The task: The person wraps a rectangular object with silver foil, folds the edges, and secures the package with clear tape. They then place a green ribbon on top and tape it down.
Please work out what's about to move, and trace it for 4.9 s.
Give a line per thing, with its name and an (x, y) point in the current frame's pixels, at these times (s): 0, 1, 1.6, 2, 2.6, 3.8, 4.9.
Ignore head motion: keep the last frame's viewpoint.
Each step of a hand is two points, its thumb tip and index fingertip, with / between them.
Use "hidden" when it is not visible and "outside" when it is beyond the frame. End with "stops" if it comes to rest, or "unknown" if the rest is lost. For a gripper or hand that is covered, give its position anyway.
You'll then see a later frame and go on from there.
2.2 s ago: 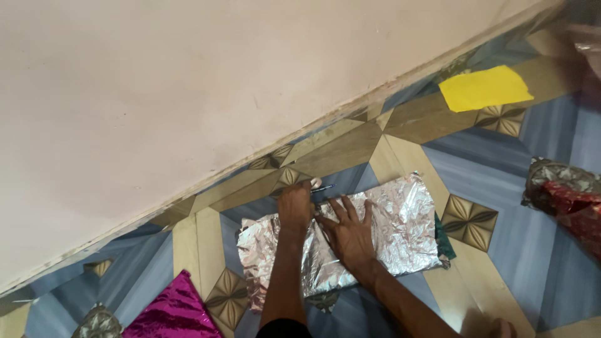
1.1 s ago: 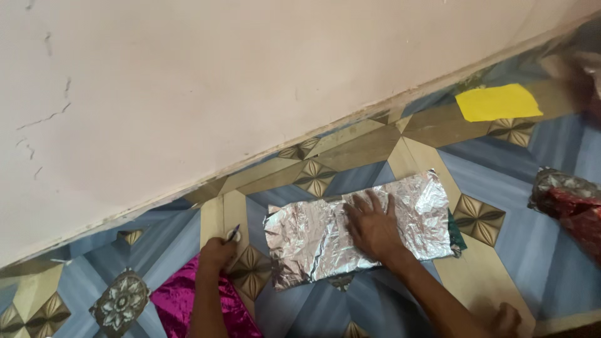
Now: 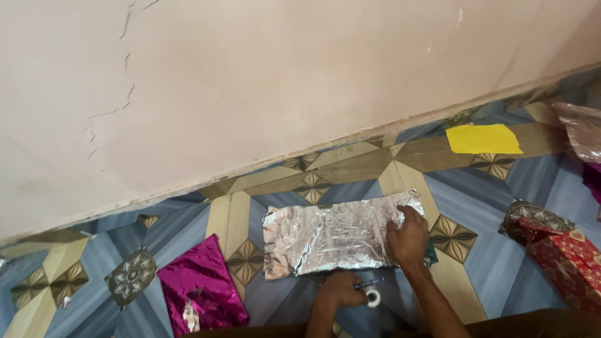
silver foil-wrapped package: (346, 237) (343, 235) (343, 230) (342, 230) (344, 225) (363, 225) (365, 220)
blue pen: (366, 284) (347, 286) (331, 271) stops
left hand: (365, 301)/(360, 293) (350, 295)/(340, 295) (274, 250)/(269, 255) (275, 250)/(273, 249) (279, 257)/(281, 252) (306, 243)/(306, 235) (289, 198)/(285, 189)
right hand: (390, 223)/(400, 207) (347, 243)/(354, 217) (316, 257)/(313, 232) (312, 255)/(311, 231) (308, 251)/(305, 229) (316, 217)/(314, 213) (327, 230)/(327, 225)

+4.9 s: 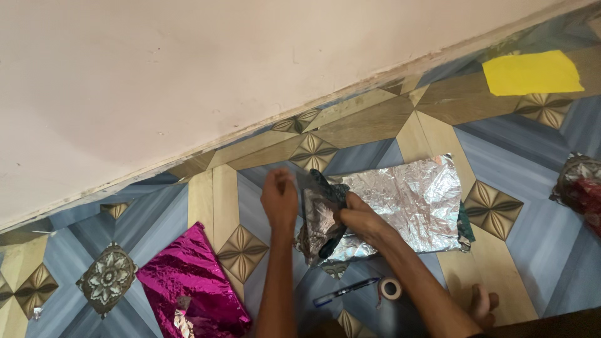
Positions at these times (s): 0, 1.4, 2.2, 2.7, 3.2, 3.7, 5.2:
left hand: (294, 179)/(289, 168) (315, 237)/(307, 226) (347, 272)/(347, 252) (333, 259)/(312, 243) (331, 266)/(327, 254) (339, 259)/(332, 252) (348, 210)/(337, 188)
right hand: (338, 215)/(338, 209) (342, 217)/(338, 197) (307, 214)/(306, 180) (318, 216)/(328, 179) (317, 215)/(329, 181) (330, 242)/(331, 190) (434, 214)/(447, 219)

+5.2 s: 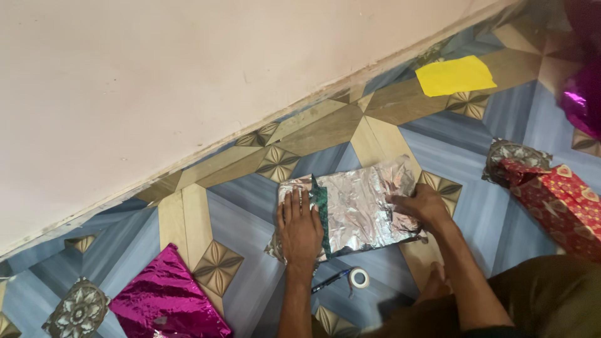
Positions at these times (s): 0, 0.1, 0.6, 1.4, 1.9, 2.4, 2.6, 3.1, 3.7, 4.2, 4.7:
silver foil-wrapped package: (349, 210) (347, 208) (350, 206) (350, 202) (353, 196) stops
roll of clear tape: (359, 278) (359, 278) (359, 278) (359, 278) (359, 278) (359, 278) (362, 275) (337, 255) (306, 237) (303, 222) (302, 223)
left hand: (315, 206)/(303, 188) (316, 205)/(304, 188) (316, 204)/(304, 187) (315, 205)/(301, 188) (311, 207)/(292, 182) (325, 254)/(327, 241) (357, 283)/(361, 278) (330, 266)/(335, 250) (297, 231)/(306, 224) (305, 227)/(300, 213) (308, 226)/(304, 219)
right hand: (392, 200)/(405, 203) (387, 202)/(400, 207) (398, 221)/(409, 215) (348, 207)/(347, 177) (323, 224)/(308, 196) (319, 233)/(306, 208) (319, 232)/(305, 209) (319, 234)/(305, 210) (316, 222)/(312, 218) (316, 221)/(317, 221) (318, 217)/(315, 211)

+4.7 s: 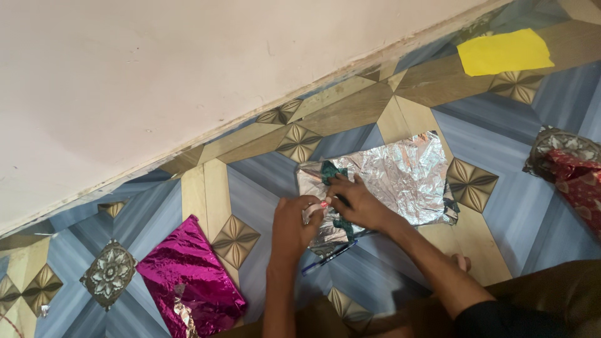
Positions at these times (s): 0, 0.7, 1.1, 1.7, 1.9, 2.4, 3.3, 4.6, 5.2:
roll of clear tape: (316, 209) (299, 207) (343, 209) (332, 199) (330, 199) (323, 198) hidden hidden hidden
left hand: (321, 213)/(318, 205) (305, 204)/(308, 204) (352, 214)/(356, 217) (342, 201)/(336, 197) (345, 200)/(335, 200) (339, 204)/(327, 201) (330, 201)/(312, 193) (326, 206)/(329, 198) (329, 206)/(328, 202)
right hand: (333, 204)/(330, 198) (338, 191)/(332, 185) (340, 173)/(334, 173) (351, 199)/(331, 183) (353, 197)/(330, 183) (351, 198)/(332, 187) (343, 204)/(336, 196) (330, 203)/(338, 190) (336, 193)/(339, 188)

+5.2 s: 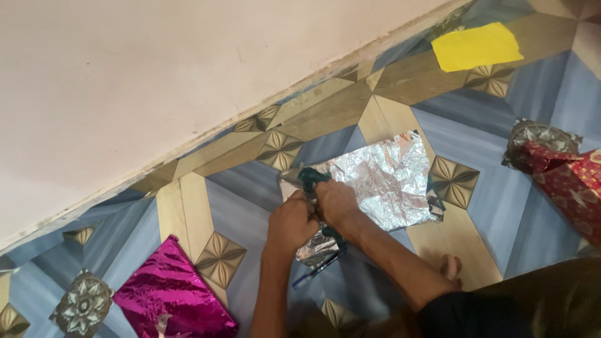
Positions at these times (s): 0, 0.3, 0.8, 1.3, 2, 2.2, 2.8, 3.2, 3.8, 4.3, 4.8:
blue pen: (319, 268) (319, 268) (319, 268) (319, 268) (319, 268) (324, 266) (284, 236) (287, 229) (290, 225) (291, 223) (342, 287)
left hand: (311, 219)/(310, 214) (312, 223)/(308, 214) (294, 220)/(285, 208) (286, 221)/(281, 220) (316, 270)/(306, 256) (316, 272)/(311, 264) (279, 243)/(280, 230) (280, 235)/(283, 229) (285, 233)/(287, 226) (289, 236)/(291, 238) (320, 277)/(321, 265)
right hand: (319, 202)/(322, 198) (320, 207)/(323, 200) (318, 209)/(322, 203) (317, 210)/(314, 196) (317, 221)/(295, 215) (320, 219)/(294, 216) (321, 217)/(293, 213) (321, 215)/(286, 214) (320, 215)/(284, 216) (315, 216)/(287, 219) (321, 220)/(291, 208)

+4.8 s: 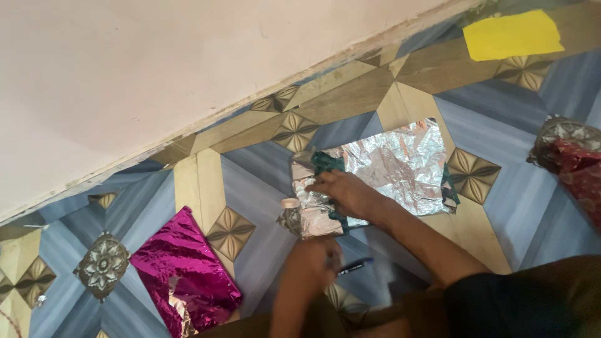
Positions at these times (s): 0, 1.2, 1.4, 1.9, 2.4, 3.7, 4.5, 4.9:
roll of clear tape: (290, 203) (259, 203) (277, 196) (309, 161) (315, 159) (331, 151) (326, 151) (319, 154)
left hand: (330, 256)/(331, 245) (264, 205)/(264, 201) (281, 196)/(281, 188) (312, 164)/(312, 152) (319, 162)/(321, 151) (330, 154)/(333, 141) (323, 156)/(330, 145) (318, 158)/(316, 150)
right hand: (334, 202)/(305, 188) (319, 201)/(310, 185) (321, 199)/(313, 180) (333, 180)/(331, 157) (343, 171)/(333, 151) (340, 157)/(341, 146) (354, 157)/(353, 152) (360, 159)/(365, 155)

